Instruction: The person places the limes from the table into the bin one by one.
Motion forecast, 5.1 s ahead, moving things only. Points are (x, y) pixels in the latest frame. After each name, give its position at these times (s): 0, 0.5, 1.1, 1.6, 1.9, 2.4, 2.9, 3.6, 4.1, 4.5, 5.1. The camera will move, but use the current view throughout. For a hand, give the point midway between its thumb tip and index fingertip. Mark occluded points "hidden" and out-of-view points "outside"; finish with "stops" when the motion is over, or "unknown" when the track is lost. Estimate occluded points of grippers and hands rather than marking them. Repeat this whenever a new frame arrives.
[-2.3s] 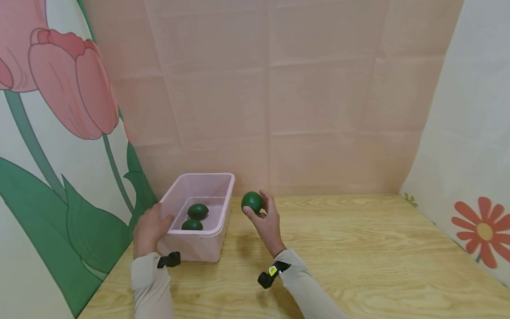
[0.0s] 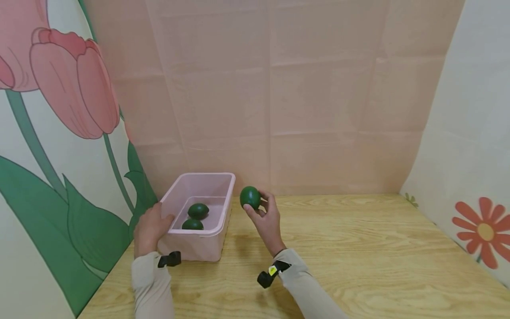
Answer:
green lime: (250, 198) (249, 198) (247, 197) (245, 199) (243, 200) (239, 202) (235, 204) (233, 206) (232, 204) (230, 203) hidden
right hand: (260, 198) (260, 197) (260, 199) (258, 200) (256, 201) (252, 203) (249, 206) (245, 206) (244, 205) (244, 204) (239, 209)

